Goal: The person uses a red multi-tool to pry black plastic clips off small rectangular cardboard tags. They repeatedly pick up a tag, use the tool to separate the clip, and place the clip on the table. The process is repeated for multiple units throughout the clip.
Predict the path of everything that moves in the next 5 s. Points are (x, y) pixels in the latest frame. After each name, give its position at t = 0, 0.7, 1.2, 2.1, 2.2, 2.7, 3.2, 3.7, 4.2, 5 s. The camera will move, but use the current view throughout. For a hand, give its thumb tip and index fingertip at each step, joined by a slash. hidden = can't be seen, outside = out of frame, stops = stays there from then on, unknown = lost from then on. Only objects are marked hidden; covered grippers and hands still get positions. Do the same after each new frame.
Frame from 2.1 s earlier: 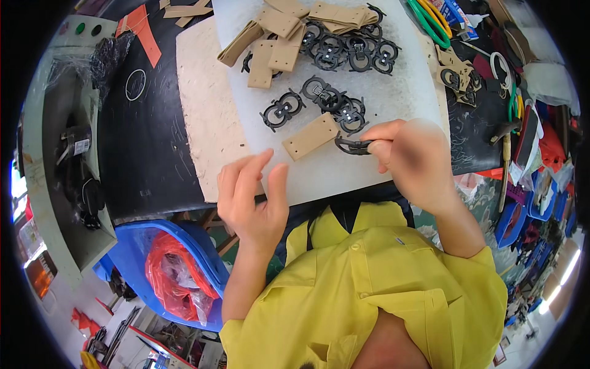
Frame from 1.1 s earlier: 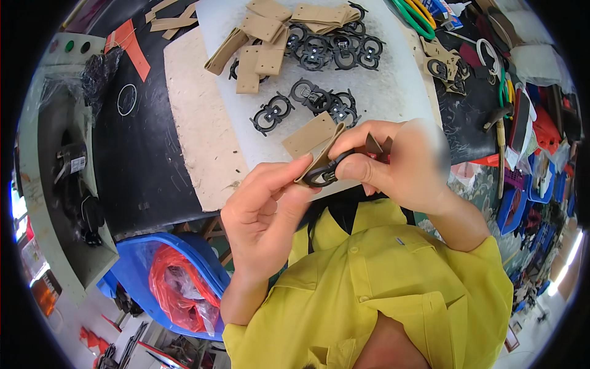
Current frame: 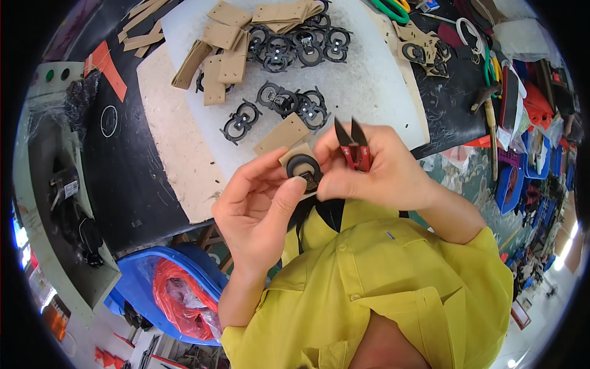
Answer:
red-handled thread snips: (355, 149) (383, 148) (348, 133) (343, 186) (344, 185) (371, 133) (375, 162) (367, 159) (356, 152) (328, 165)
black double-ring clip: (303, 171) (304, 154) hidden hidden hidden hidden (312, 153) (307, 154) (303, 155) (317, 138)
tan rectangular tag: (300, 161) (312, 170) (312, 191) (288, 175) (293, 176) (287, 151) (310, 164) (295, 162) (304, 165) (317, 150)
left hand: (300, 184)/(282, 150) (294, 180)/(290, 161) (307, 184)/(303, 168) (282, 164)/(273, 157) (287, 165)/(278, 158) (276, 153)/(268, 152) (303, 181)/(296, 153) (281, 169)/(281, 156) (290, 175)/(285, 157) (295, 166)/(292, 133)
right hand: (316, 188)/(326, 171) (339, 154)/(338, 134) (333, 163)/(326, 139) (338, 186)/(333, 177) (339, 192)/(332, 188) (329, 175)/(324, 158) (351, 149)/(338, 145) (360, 164)/(345, 143) (359, 159)/(353, 145) (343, 170)/(338, 161)

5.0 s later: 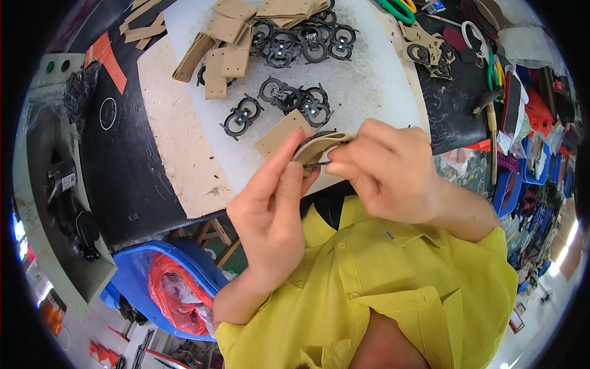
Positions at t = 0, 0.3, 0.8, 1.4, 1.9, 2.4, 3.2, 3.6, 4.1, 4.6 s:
red-handled thread snips: (330, 163) (386, 162) (384, 129) (471, 51) (346, 88) (378, 104) (359, 177) (369, 134) (347, 212) (424, 154)
black double-ring clip: (319, 136) (297, 138) (321, 154) (423, 48) hidden hidden hidden hidden hidden hidden
tan rectangular tag: (319, 148) (294, 146) (328, 152) (423, 46) hidden hidden hidden hidden hidden hidden
black double-ring clip: (278, 94) (278, 94) (278, 94) (278, 94) (303, 80) (293, 120) (299, 139) (300, 150) (301, 172) (356, 145)
tan rectangular tag: (281, 133) (281, 133) (281, 133) (281, 133) (281, 133) (281, 133) (281, 133) (281, 133) (281, 133) (305, 127)
left hand: (296, 164)/(294, 130) (275, 163)/(273, 136) (286, 155)/(297, 146) (279, 144)/(271, 127) (276, 109)/(291, 78) (283, 124)/(268, 96) (293, 143)/(281, 122) (299, 149)/(283, 134) (296, 172)/(282, 162) (285, 139)/(280, 119)
right hand: (345, 169)/(340, 159) (346, 167)/(343, 159) (353, 120)/(350, 150) (447, 43)/(450, 40) (314, 92)/(313, 73) (323, 125)/(320, 97) (341, 157)/(336, 138) (331, 152)/(337, 140) (337, 186)/(330, 169) (367, 155)/(365, 141)

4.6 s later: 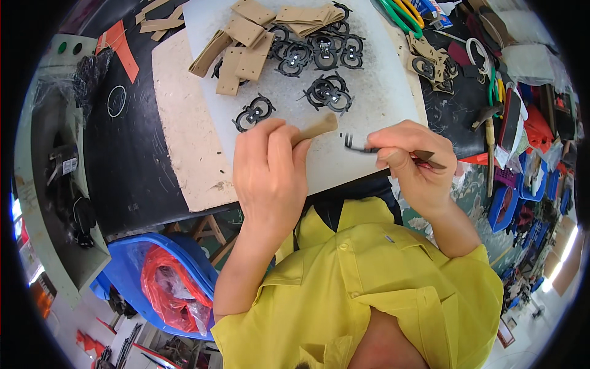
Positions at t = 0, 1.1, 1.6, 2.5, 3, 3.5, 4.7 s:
red-handled thread snips: (424, 160) (381, 180) (381, 168) (350, 212) (383, 154) (367, 134) (333, 182)
black double-ring clip: (362, 148) (340, 178) (338, 171) (328, 161) (323, 156) hidden (327, 157)
tan rectangular tag: (315, 128) (325, 163) (332, 163) (328, 159) (319, 171) (314, 179) (333, 162)
left hand: (294, 139)/(292, 119) (307, 170)/(316, 152) (329, 182)/(326, 159) (302, 167)/(301, 148) (322, 187)/(311, 155) (308, 173)/(307, 168) (314, 165)/(308, 157)
right hand: (372, 158)/(371, 145) (341, 186)/(348, 167) (340, 173)/(349, 155) (355, 183)/(345, 169) (343, 156)/(337, 153) (357, 154)/(354, 125) (350, 188)/(337, 177)

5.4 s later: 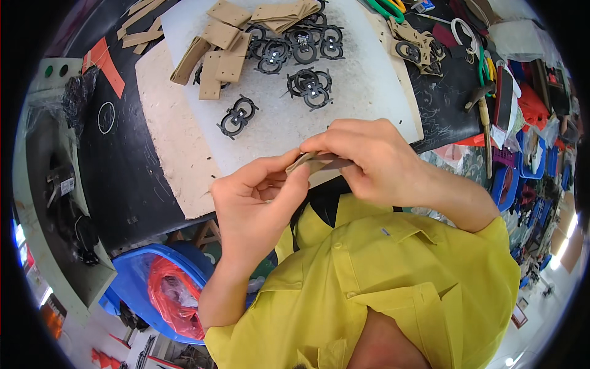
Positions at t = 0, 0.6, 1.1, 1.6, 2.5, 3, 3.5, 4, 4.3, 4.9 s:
red-handled thread snips: (339, 163) (364, 149) (335, 161) (318, 154) (378, 118) (452, 68) (370, 125) (360, 174) (372, 125) (336, 185)
black double-ring clip: hidden hidden hidden (306, 125) (319, 154) (407, 53) hidden hidden hidden hidden
tan rectangular tag: (309, 162) (296, 153) (300, 132) (316, 135) (321, 155) (408, 48) hidden hidden hidden hidden
black double-ring clip: (237, 116) (237, 116) (237, 116) (237, 116) (237, 116) (251, 117) (301, 140) (305, 148) (306, 137) (294, 142)
left hand: (294, 169)/(295, 153) (277, 160)/(278, 151) (269, 148)/(281, 132) (287, 157)/(285, 134) (292, 157)/(296, 145) (246, 129)/(233, 123) (292, 140)/(286, 126) (304, 152)/(301, 134) (303, 145)/(294, 121) (293, 148)/(284, 126)
right hand: (341, 158)/(315, 143) (359, 155)/(351, 143) (340, 159)/(327, 147) (344, 158)/(333, 150) (341, 131)/(332, 144) (417, 51)/(411, 41) (326, 140)/(324, 129) (339, 155)/(333, 138) (333, 143)/(336, 126) (333, 156)/(327, 141)

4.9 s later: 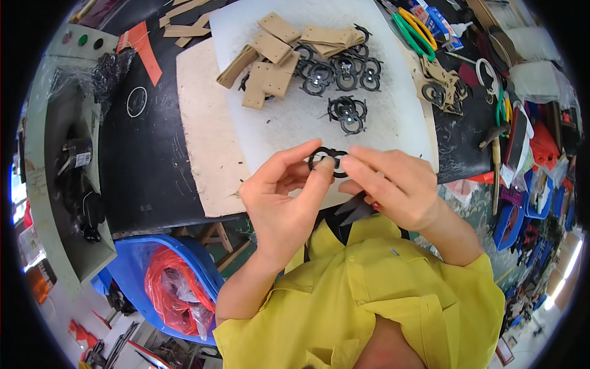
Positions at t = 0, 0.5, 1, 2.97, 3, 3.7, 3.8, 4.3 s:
red-handled thread snips: (361, 206) (439, 138) (390, 180) (367, 176) (368, 167) (393, 201) (390, 170) (387, 176)
black double-ring clip: (330, 161) (386, 125) (335, 180) (334, 186) (336, 188) (329, 157) (334, 165) (333, 166)
tan rectangular tag: hidden (247, 99) (292, 151) (333, 181) (336, 183) (330, 171) (334, 177) (334, 180)
small stack of tan tags: (237, 65) (247, 99) (292, 151) (303, 97) stops
left hand: (328, 167)/(322, 145) (235, 112)/(236, 97) (274, 153)/(268, 142) (328, 198)/(319, 168) (327, 197)/(318, 166) (312, 190)/(311, 160) (316, 193)/(315, 163) (324, 192)/(317, 166)
right hand: (361, 179)/(360, 165) (399, 140)/(395, 131) (345, 188)/(344, 176) (343, 177)/(349, 162) (343, 181)/(347, 168) (351, 189)/(350, 164) (354, 182)/(353, 155) (354, 169)/(349, 159)

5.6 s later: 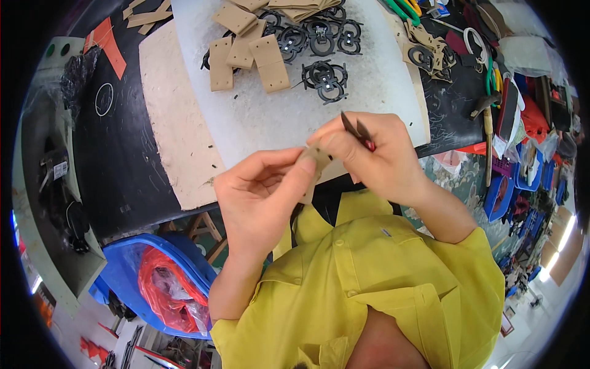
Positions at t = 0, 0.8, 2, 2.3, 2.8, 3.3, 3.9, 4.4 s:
red-handled thread snips: (360, 135) (350, 120) (345, 170) (348, 160) (360, 156) (363, 154) (362, 159) (351, 145)
black double-ring clip: hidden hidden hidden hidden (304, 144) (290, 133) (291, 139) (294, 138)
tan rectangular tag: (313, 171) (309, 172) (306, 147) (303, 143) (309, 150) (295, 148) stops
left hand: (306, 165)/(302, 147) (300, 166)/(298, 157) (297, 150)/(291, 142) (292, 149)/(288, 145) (295, 162)/(290, 139) (272, 147)/(279, 146) (271, 150)/(282, 150) (279, 164)/(280, 149)
right hand: (324, 142)/(324, 145) (337, 145)/(335, 122) (343, 181)/(337, 173) (338, 177)/(341, 154) (335, 155)/(316, 130) (360, 163)/(349, 144) (367, 164)/(355, 150) (363, 145)/(358, 125)

